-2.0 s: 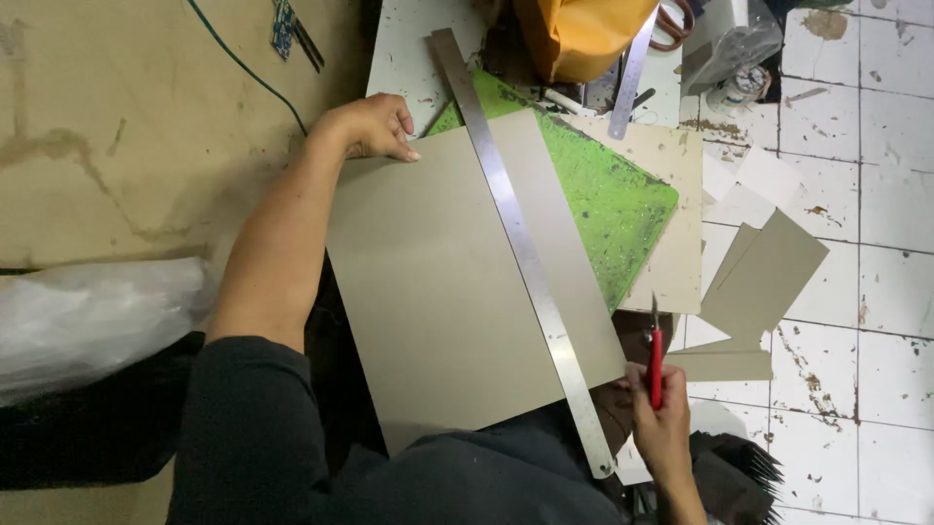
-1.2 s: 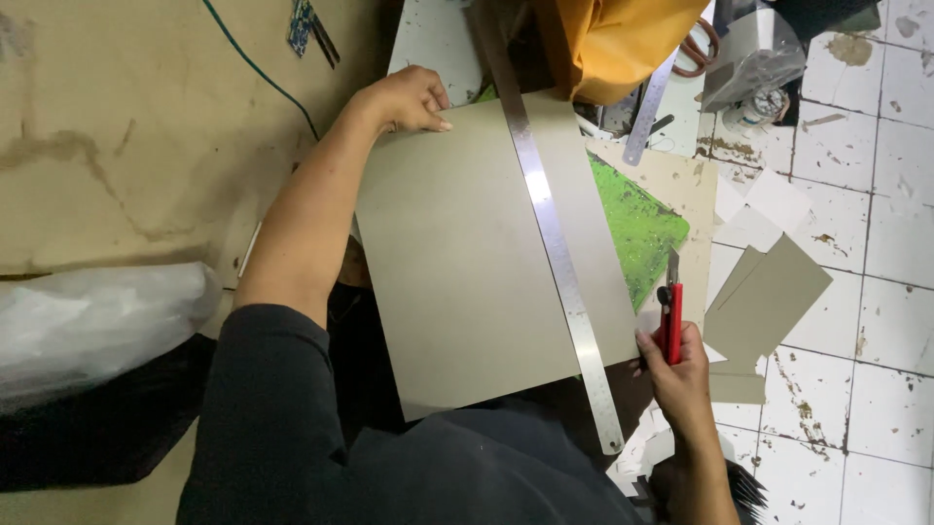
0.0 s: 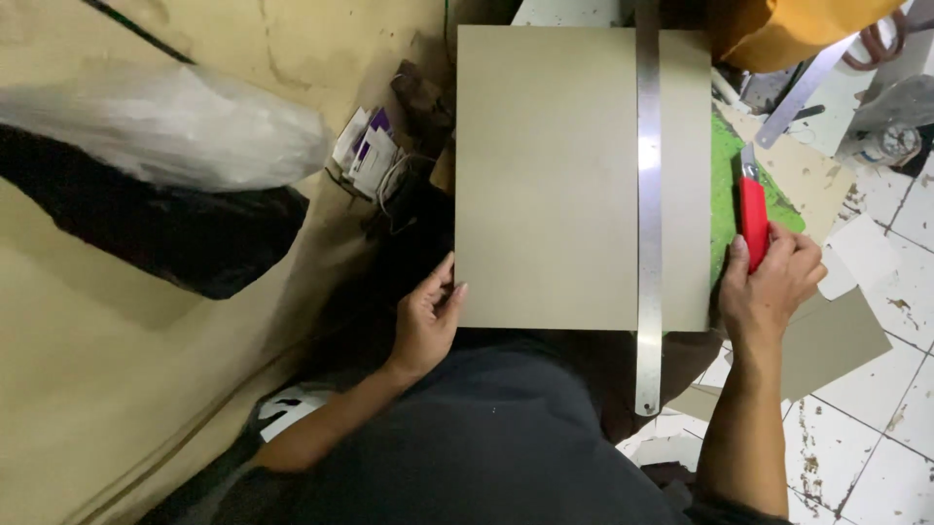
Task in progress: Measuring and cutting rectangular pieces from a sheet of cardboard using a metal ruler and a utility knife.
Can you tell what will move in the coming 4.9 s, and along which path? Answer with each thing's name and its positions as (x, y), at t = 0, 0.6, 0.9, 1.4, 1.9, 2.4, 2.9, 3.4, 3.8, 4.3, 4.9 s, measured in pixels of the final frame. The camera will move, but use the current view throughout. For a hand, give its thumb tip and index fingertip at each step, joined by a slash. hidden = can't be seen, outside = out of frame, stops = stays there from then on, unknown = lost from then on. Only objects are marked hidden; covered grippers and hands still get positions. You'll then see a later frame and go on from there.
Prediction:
large grey cardboard sheet: (584, 178) (583, 184) (583, 186) (582, 192) (583, 178) (577, 188) (575, 194) (564, 189) (559, 180) (584, 184) (577, 192)
left hand: (463, 290)/(451, 254) (461, 310)/(454, 282) (460, 312)/(454, 286) (454, 342)/(457, 311) (439, 275)/(432, 244) (461, 73)/(453, 49) (464, 75)/(454, 46) (453, 82)/(439, 55) (456, 79)/(441, 53) (577, 98)/(591, 51) (601, 28)/(583, 34)
right hand: (742, 243)/(772, 228) (681, 270)/(709, 247) (682, 270)/(706, 252) (682, 270)/(705, 251) (686, 257)/(720, 234) (679, 212)/(703, 189) (681, 208)/(705, 185) (691, 209)/(712, 188) (695, 205)/(716, 185) (679, 299)/(712, 267) (711, 325)/(725, 306)

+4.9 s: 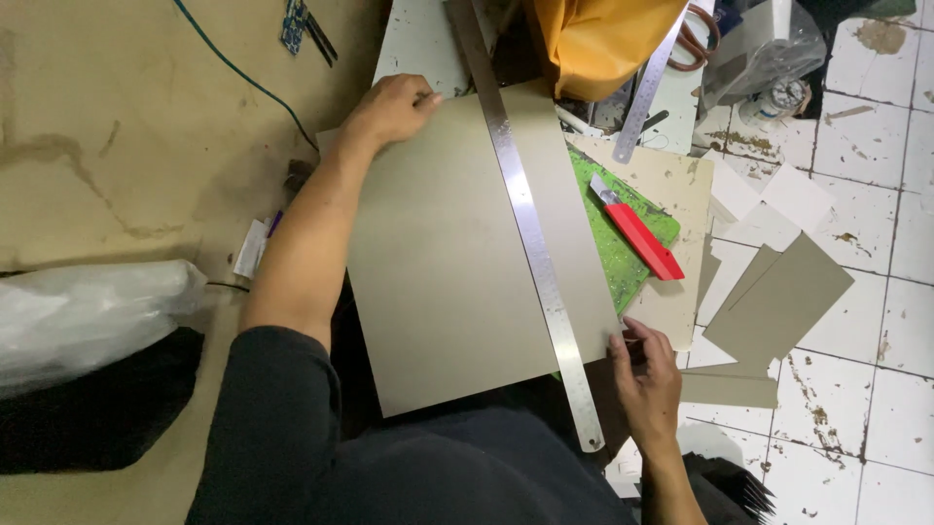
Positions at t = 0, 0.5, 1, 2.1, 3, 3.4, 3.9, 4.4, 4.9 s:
long steel ruler: (525, 219) (525, 219) (525, 219) (509, 211) (492, 209) stops
left hand: (439, 97)/(430, 102) (436, 108)/(405, 110) (432, 106)/(409, 117) (492, 225)/(479, 128) (483, 230)/(467, 126) (484, 231)/(467, 126) (450, 140)/(447, 106) (422, 114)/(411, 117) (433, 109)/(423, 110)
right hand: (613, 342)/(624, 319) (617, 330)/(620, 318) (616, 327)/(619, 315) (549, 398)/(569, 359) (530, 402)/(548, 360) (562, 379)/(589, 344) (612, 315)/(609, 328) (614, 315)/(614, 333) (621, 312)/(619, 329)

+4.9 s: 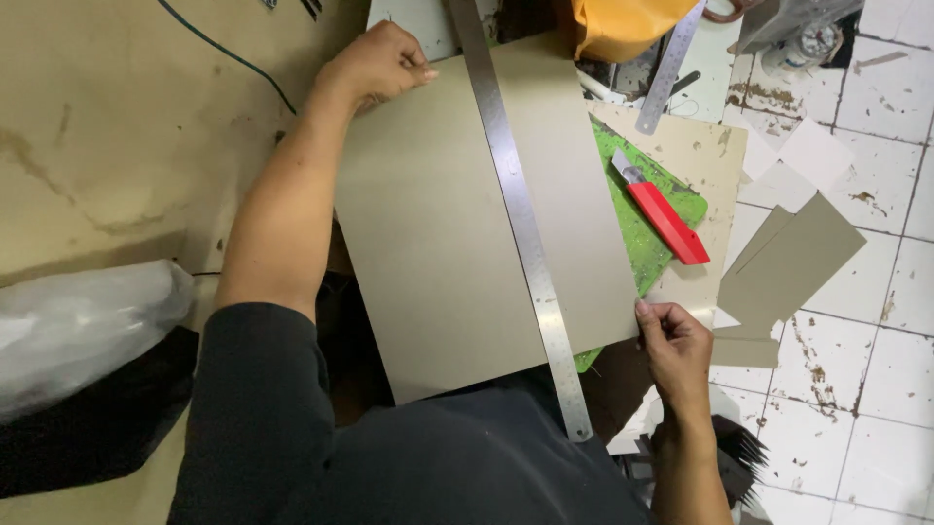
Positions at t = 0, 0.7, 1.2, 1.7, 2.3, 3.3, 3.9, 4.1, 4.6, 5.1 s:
left hand: (434, 77)/(422, 78) (305, 125)/(274, 102) (323, 138)/(311, 113) (369, 297)/(341, 265) (397, 404)/(388, 376) (510, 159)/(478, 80) (506, 182)/(476, 78) stops
right hand: (642, 305)/(639, 323) (577, 314)/(589, 285) (538, 323)/(558, 286) (533, 325)/(556, 289) (533, 328)/(558, 295) (544, 325)/(567, 290) (553, 376)/(580, 339) stops

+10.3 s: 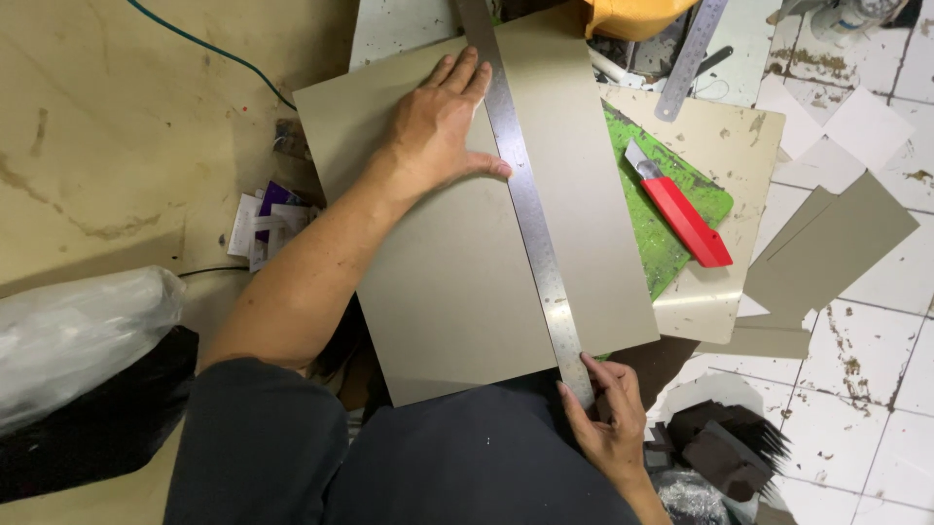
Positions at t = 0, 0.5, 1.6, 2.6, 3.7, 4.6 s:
red utility knife: (680, 211) (680, 211) (680, 211) (671, 203) (520, 53) (576, 294)
left hand: (511, 181)/(485, 62) (514, 179)/(492, 67) (515, 180)/(492, 68) (532, 215)/(494, 95) (520, 231)/(495, 101) (530, 235)/(495, 92)
right hand: (562, 387)/(586, 355) (566, 386)/(594, 356) (568, 383)/(592, 357) (660, 222)/(693, 200) (530, 90)/(524, 36) (604, 367)/(584, 292)

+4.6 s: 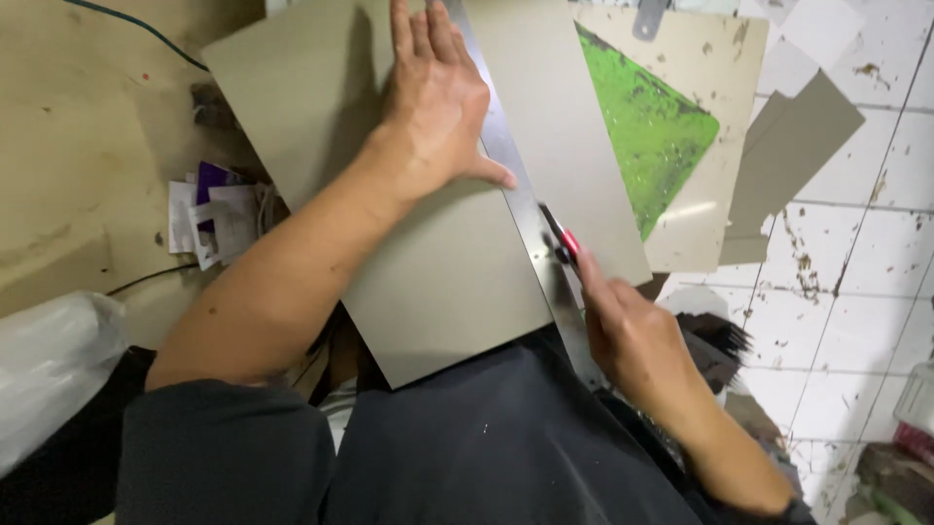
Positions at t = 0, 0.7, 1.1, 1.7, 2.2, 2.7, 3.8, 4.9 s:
red utility knife: (574, 251) (609, 356) (569, 105) outside (511, 89) (598, 328) outside (596, 327)
left hand: (515, 192)/(456, 27) (515, 187)/(432, 64) (522, 193)/(462, 30) (518, 188)/(485, 28) (519, 187)/(457, 28) (514, 184)/(440, 76) (515, 190)/(471, 19) (508, 182)/(439, 105)
right hand: (610, 322)/(585, 251) (624, 426)/(620, 369) (586, 159)/(580, 96) (495, 24)/outside (548, 146)/(514, 77) (619, 401)/(612, 340) (516, 38)/outside (623, 405)/(608, 337)

